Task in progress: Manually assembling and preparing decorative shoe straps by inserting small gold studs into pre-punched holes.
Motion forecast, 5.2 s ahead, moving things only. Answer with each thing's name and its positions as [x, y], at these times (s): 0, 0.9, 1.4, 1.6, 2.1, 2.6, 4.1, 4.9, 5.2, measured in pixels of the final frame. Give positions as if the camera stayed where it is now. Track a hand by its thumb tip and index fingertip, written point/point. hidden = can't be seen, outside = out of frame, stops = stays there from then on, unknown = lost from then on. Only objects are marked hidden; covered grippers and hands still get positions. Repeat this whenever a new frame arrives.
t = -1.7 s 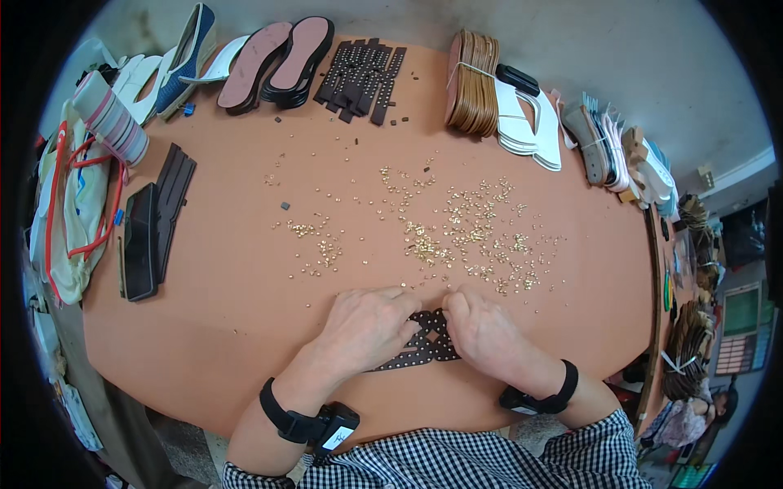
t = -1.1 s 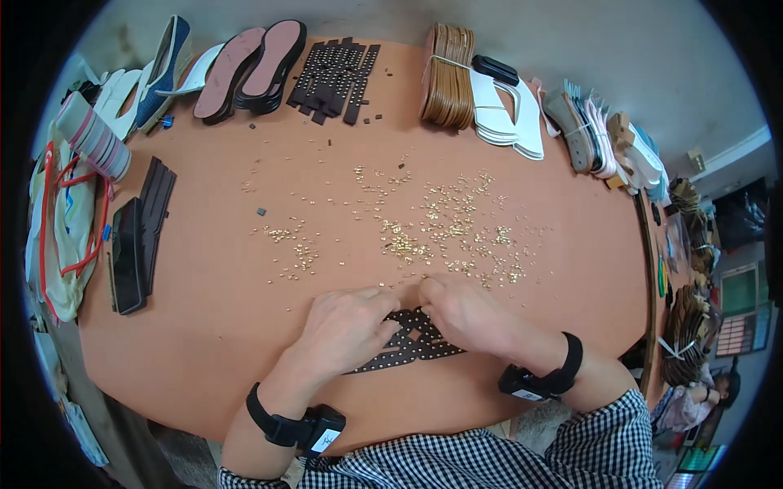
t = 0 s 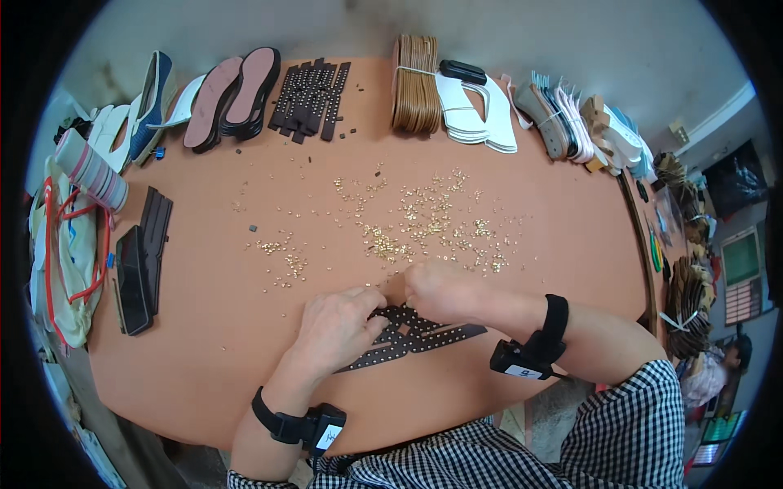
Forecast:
dark brown strap with gold studs: [404, 333] [399, 322] [394, 321] [396, 321] [392, 318] [395, 327] [403, 333] stops
left hand: [379, 318]/[377, 308] [373, 300]/[374, 287] [354, 281]/[366, 280] [353, 279]/[365, 280] [369, 306]/[368, 292] [370, 322]/[368, 304] [379, 324]/[381, 310] [372, 326]/[374, 311] [376, 323]/[380, 308]
right hand: [417, 296]/[422, 299] [458, 325]/[463, 292] [452, 327]/[457, 294] [453, 326]/[460, 295] [453, 325]/[459, 297] [484, 262]/[485, 255] [456, 204]/[458, 204] [461, 204]/[460, 202] [462, 206]/[466, 201]

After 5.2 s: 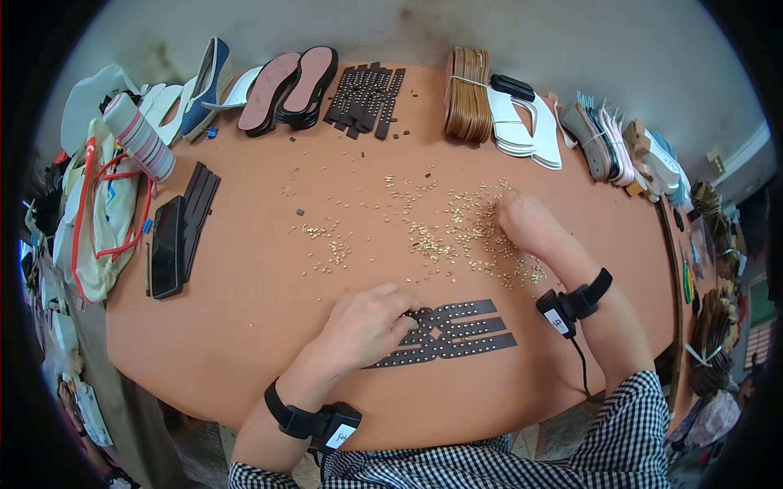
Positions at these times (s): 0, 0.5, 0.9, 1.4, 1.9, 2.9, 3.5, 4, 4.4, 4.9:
dark brown strap with gold studs: [436, 334] [430, 335] [429, 338] [435, 338] [437, 336] [431, 328] [423, 330] [420, 309] [446, 264] [481, 268]
left hand: [408, 322]/[413, 308] [404, 320]/[408, 305] [405, 321]/[409, 305] [405, 319]/[409, 306] [403, 320]/[408, 307] [381, 302]/[388, 293] [389, 319]/[382, 301] [396, 301]/[383, 298] [426, 246]/[413, 246] [455, 263]/[452, 251]
right hand: [501, 218]/[506, 214] [439, 316]/[442, 304] [438, 319]/[439, 304] [436, 313]/[438, 304] [434, 306]/[435, 301] [473, 313]/[477, 298] [483, 298]/[480, 294] [485, 281]/[482, 276] [506, 257]/[491, 253] [504, 271]/[493, 246]

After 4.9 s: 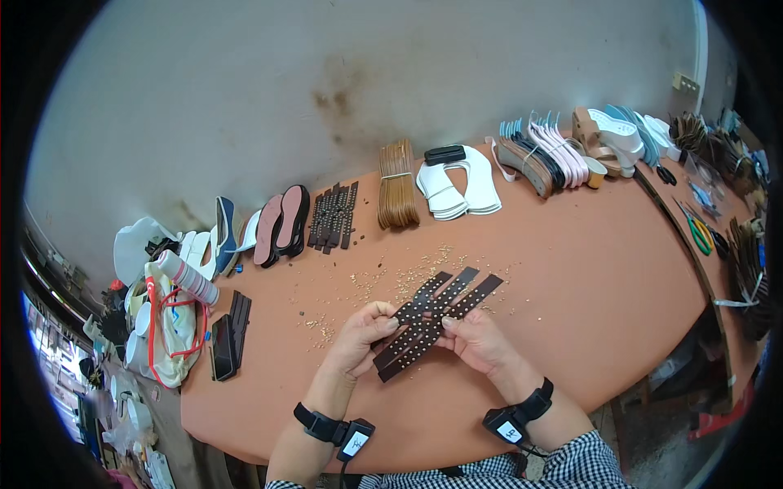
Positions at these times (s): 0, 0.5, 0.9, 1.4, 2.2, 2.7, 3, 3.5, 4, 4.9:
dark brown strap with gold studs: [428, 320] [431, 324] [416, 317] [319, 191] [332, 215] stops
black smartphone: [223, 346] [223, 346] [223, 346] [223, 346] [223, 346] [221, 342] [225, 341] [214, 343] [206, 341] [207, 343]
plain dark brown strap: [240, 323] [240, 323] [240, 323] [240, 323] [240, 323] [240, 323] [240, 323] [240, 323] [240, 326] [293, 316]
left hand: [395, 322]/[395, 315] [411, 346]/[416, 326] [400, 338]/[405, 322] [322, 204]/[321, 197] [261, 332]/[258, 328] [253, 345]/[236, 336] [250, 356]/[215, 347] [235, 356]/[203, 348] [238, 343]/[219, 335] [310, 337]/[300, 314]
right hand: [444, 318]/[432, 302] [446, 321]/[434, 300] [448, 316]/[438, 308] [440, 346]/[438, 332] [451, 342]/[448, 331] [457, 320]/[453, 317] [458, 318]/[455, 316] [458, 318]/[453, 317] [454, 322]/[451, 321] [429, 343]/[425, 337]

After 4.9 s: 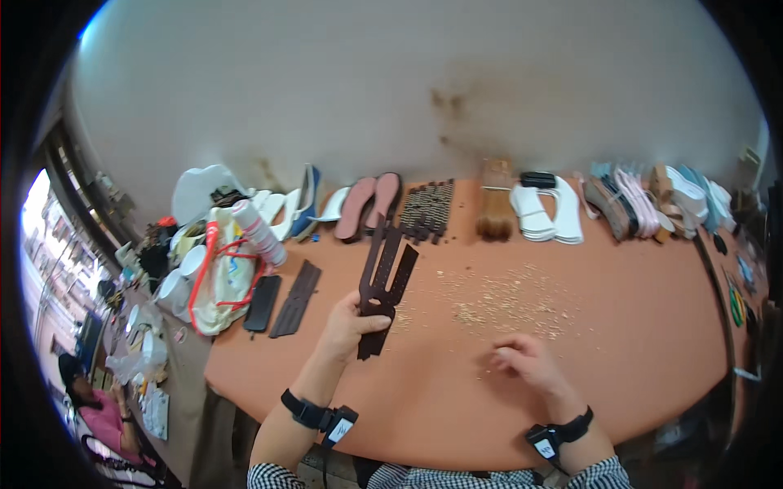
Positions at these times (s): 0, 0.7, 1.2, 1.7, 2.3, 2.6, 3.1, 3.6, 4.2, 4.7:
plain dark brown strap: [382, 297] [505, 353] [533, 342] [516, 352] [515, 351] [511, 351] [507, 352] [498, 352] stops
left hand: [388, 321]/[384, 297] [473, 347]/[470, 334] [430, 337]/[432, 331] [453, 349]/[452, 344] [456, 345]/[450, 344] [451, 346]/[448, 344] [443, 332]/[450, 329] [476, 346]/[481, 343] [474, 355]/[475, 348] [476, 354]/[473, 350]
right hand: [499, 350]/[493, 345] [508, 361]/[493, 323] [533, 335]/[528, 321] [516, 348]/[512, 332] [512, 348]/[510, 336] [510, 346]/[509, 336] [504, 347]/[500, 340] [492, 354]/[484, 347] stops

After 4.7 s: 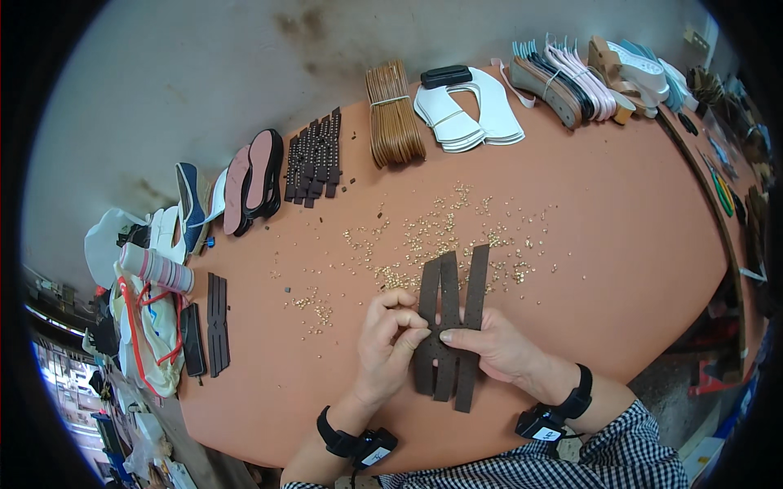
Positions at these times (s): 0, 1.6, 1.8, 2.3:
left hand: [427, 330]/[421, 328] [424, 328]/[404, 307] [425, 328]/[406, 306] [436, 336]/[419, 310]

